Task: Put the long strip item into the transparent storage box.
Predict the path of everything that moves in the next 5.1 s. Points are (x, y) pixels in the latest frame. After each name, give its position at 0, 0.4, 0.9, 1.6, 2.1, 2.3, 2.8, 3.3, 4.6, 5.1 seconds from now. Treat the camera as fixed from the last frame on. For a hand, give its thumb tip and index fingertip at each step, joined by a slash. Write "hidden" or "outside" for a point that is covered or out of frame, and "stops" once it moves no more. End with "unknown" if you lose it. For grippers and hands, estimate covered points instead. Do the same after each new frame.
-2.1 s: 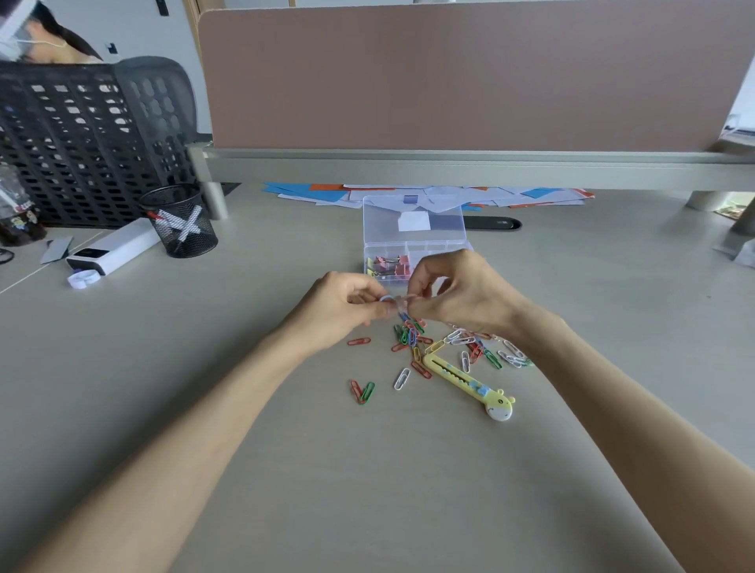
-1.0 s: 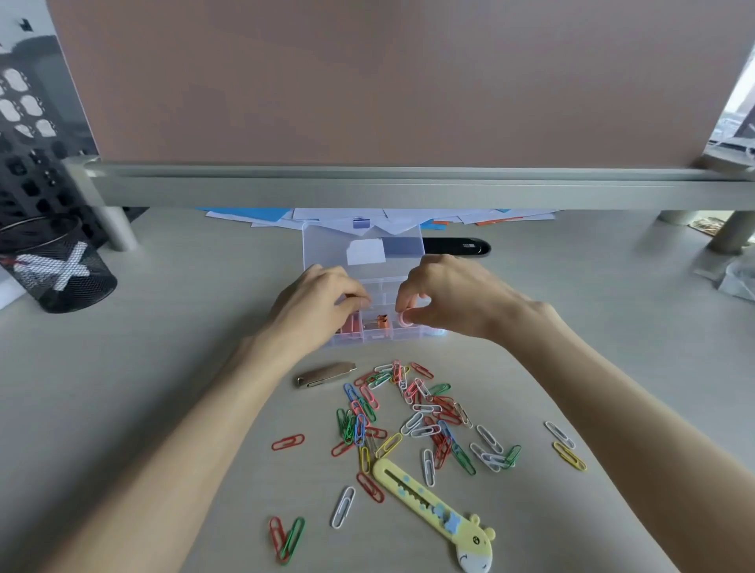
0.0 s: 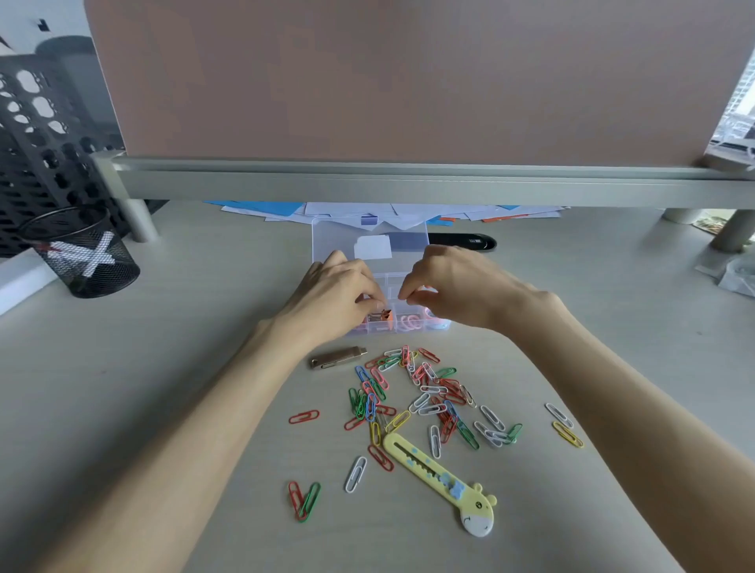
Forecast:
long metal strip item: (337, 357) (337, 357) (337, 357) (355, 338) (357, 285) (355, 267) (337, 277) (340, 281) hidden hidden
yellow giraffe utility knife: (440, 481) (440, 481) (424, 451) (421, 390) (421, 390) (421, 390) (421, 390) (421, 390) (426, 370) (412, 264)
left hand: (383, 296)/(389, 297) (362, 344)/(377, 346) (328, 421)/(329, 403) (342, 342)/(334, 338) (364, 292)/(354, 286) (354, 271)/(352, 264) (337, 281)/(337, 276) (329, 280)/(334, 274) (402, 378)/(394, 372) (376, 286)/(367, 263)
right hand: (415, 294)/(402, 299) (429, 366)/(420, 366) (404, 465)/(420, 446) (394, 330)/(396, 334) (372, 278)/(374, 278) (363, 264)/(362, 266) (357, 280)/(348, 276) (356, 278)/(351, 280) (430, 375)/(430, 369) (422, 263)/(414, 262)

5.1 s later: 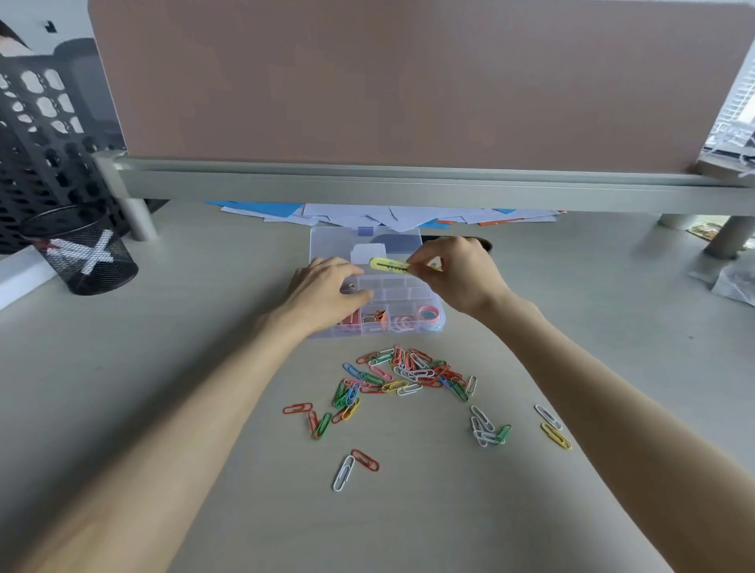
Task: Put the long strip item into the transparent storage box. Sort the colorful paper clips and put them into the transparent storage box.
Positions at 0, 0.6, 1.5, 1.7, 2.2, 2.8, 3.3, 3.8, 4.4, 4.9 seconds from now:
yellow giraffe utility knife: (407, 266) (391, 294) stops
bunch of colorful paper clips: (399, 375) (399, 375) (399, 375) (399, 375) (399, 375) (391, 379) (387, 385) (396, 388) (391, 391) (391, 398)
left hand: (371, 287)/(362, 265) (362, 298)/(362, 275) (358, 295)/(377, 289) (360, 289)/(379, 284) (329, 326)/(351, 322) (349, 361)/(364, 348) (385, 423)/(385, 357) (383, 403)/(392, 360) (372, 443)/(367, 361) (358, 436)/(370, 370)
right hand: (417, 265)/(409, 264) (402, 284)/(391, 288) (465, 294)/(415, 279) (461, 291)/(416, 271) (487, 321)/(448, 305) (463, 359)/(416, 329) (423, 379)/(403, 355) (422, 362)/(388, 346) (439, 374)/(405, 353) (462, 458)/(424, 357)

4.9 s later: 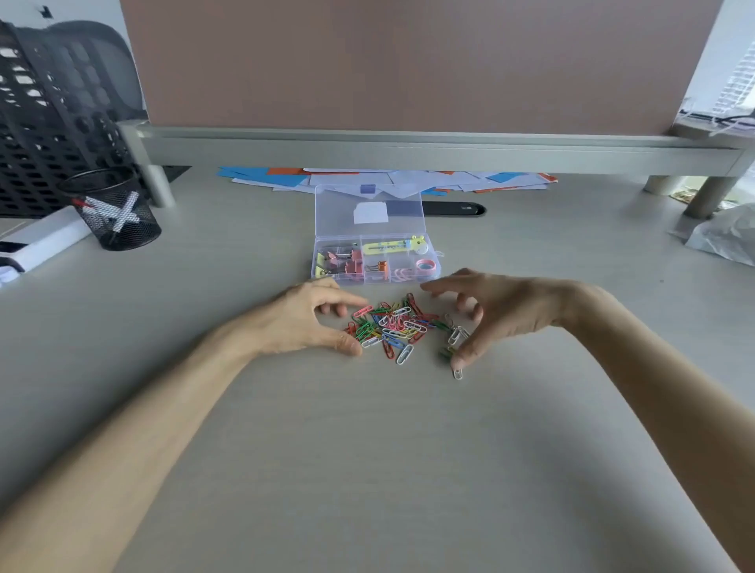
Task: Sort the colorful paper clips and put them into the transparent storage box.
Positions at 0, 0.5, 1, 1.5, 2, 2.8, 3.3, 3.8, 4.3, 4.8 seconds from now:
bunch of colorful paper clips: (394, 326) (386, 328) (390, 313) (397, 266) (404, 223) (401, 234) (399, 241) (397, 243) (384, 312) (384, 312)
left hand: (366, 347)/(375, 304) (374, 346)/(373, 306) (386, 324)/(378, 313) (385, 268)/(381, 275) (398, 219)/(397, 225) (395, 232)/(394, 236) (392, 241)/(386, 241) (392, 241)/(392, 238) (379, 238)/(382, 241) (357, 266)/(362, 270)
right hand: (454, 367)/(423, 293) (406, 334)/(394, 303) (398, 321)/(387, 312) (414, 265)/(407, 266) (416, 229)/(410, 228) (412, 235)/(406, 234) (411, 242)/(405, 240) (409, 248)/(399, 242) (421, 244)/(406, 241) (441, 248)/(426, 250)

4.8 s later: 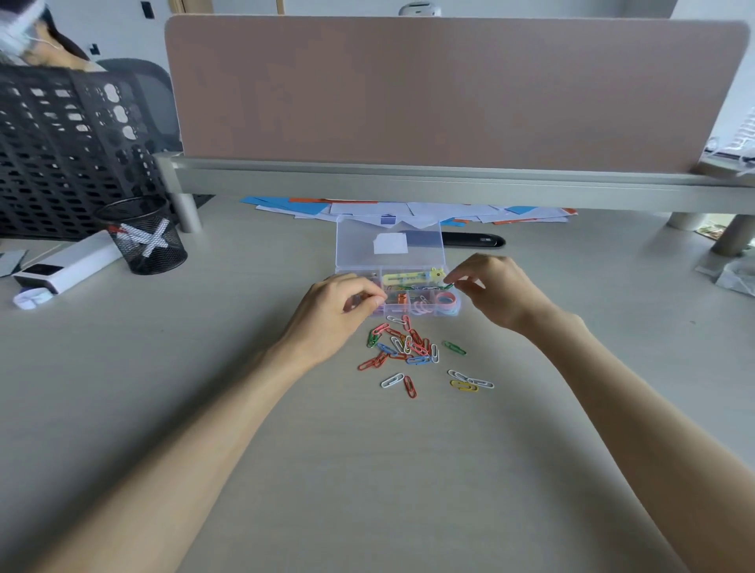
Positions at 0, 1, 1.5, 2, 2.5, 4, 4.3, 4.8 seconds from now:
left hand: (378, 298)/(382, 302) (375, 305)/(381, 301) (372, 303)/(382, 302) (372, 304)/(382, 302) (372, 310)/(379, 312) (394, 337)/(391, 331) (388, 375)/(398, 327) (398, 360)/(394, 346)
right hand: (461, 281)/(445, 282) (416, 297)/(425, 289) (419, 292)/(426, 288) (421, 275)/(419, 279) (443, 285)/(437, 293) (430, 327)/(403, 328) (420, 369)/(415, 339) (412, 359)/(409, 349)

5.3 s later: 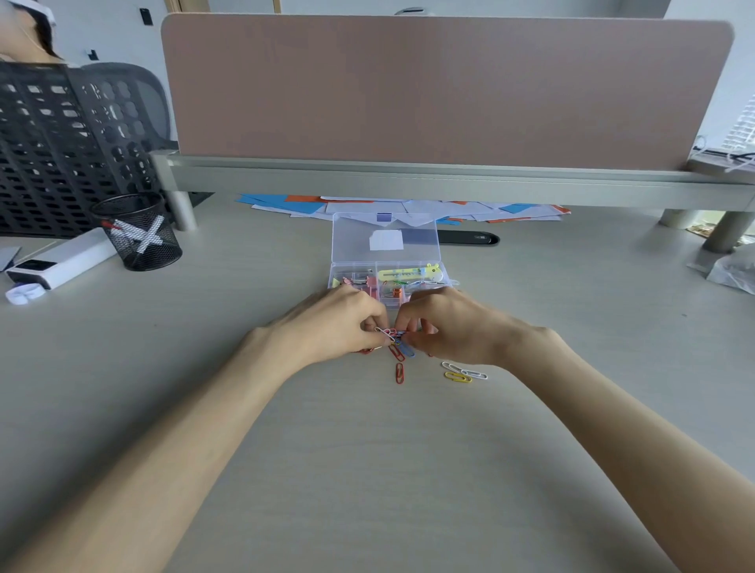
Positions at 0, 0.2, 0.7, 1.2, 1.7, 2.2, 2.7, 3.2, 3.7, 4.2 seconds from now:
bunch of colorful paper clips: (393, 336) (394, 334) (390, 329) (408, 260) (411, 274) (411, 281) (401, 345) (399, 340) (410, 344) (406, 341)
left hand: (387, 336)/(382, 338) (386, 337)/(387, 334) (375, 327)/(382, 330) (399, 261)/(401, 262) (412, 269)/(406, 268) (394, 272)/(400, 275) (371, 325)/(389, 307) (373, 340)/(374, 322) (393, 340)/(384, 337) (399, 350)/(391, 335)
right hand: (408, 334)/(399, 334) (412, 330)/(404, 329) (417, 321)/(411, 322) (431, 263)/(426, 262) (431, 278)/(416, 277) (444, 275)/(420, 281) (465, 365)/(439, 337) (422, 345)/(417, 330) (449, 369)/(434, 339) (424, 348)/(414, 339)

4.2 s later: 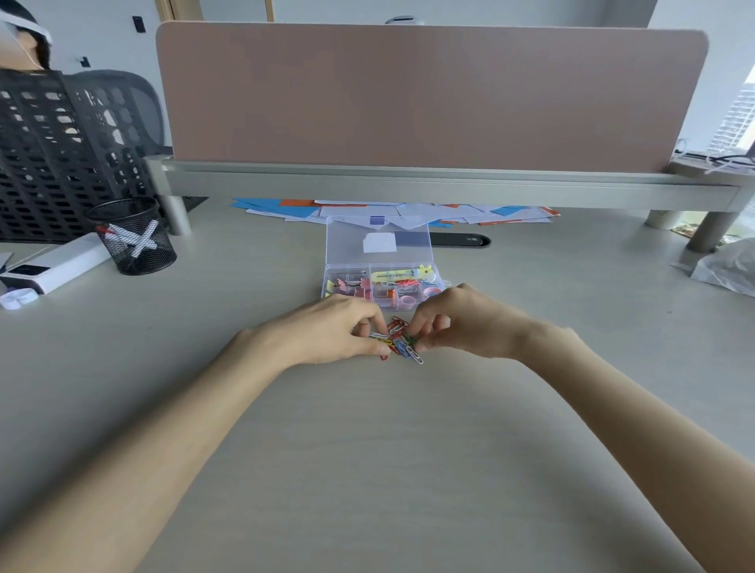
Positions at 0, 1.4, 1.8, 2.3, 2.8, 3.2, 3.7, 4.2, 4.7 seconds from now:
bunch of colorful paper clips: (400, 340) (389, 333) (392, 328) (399, 320) (402, 281) (410, 265) (409, 272) (406, 283) (406, 283)
left hand: (392, 349)/(384, 335) (386, 327)/(377, 323) (379, 324)/(360, 329) (377, 317)/(363, 323) (381, 274)/(373, 279) (397, 260)/(391, 267) (396, 269)/(390, 275) (393, 271)/(390, 274) (393, 270)/(398, 272)
right hand: (418, 347)/(408, 338) (401, 328)/(394, 326) (403, 324)/(400, 323) (409, 321)/(403, 317) (416, 285)/(412, 280) (420, 271)/(416, 269) (420, 275)/(414, 273) (420, 272)/(411, 271) (415, 262)/(406, 256)

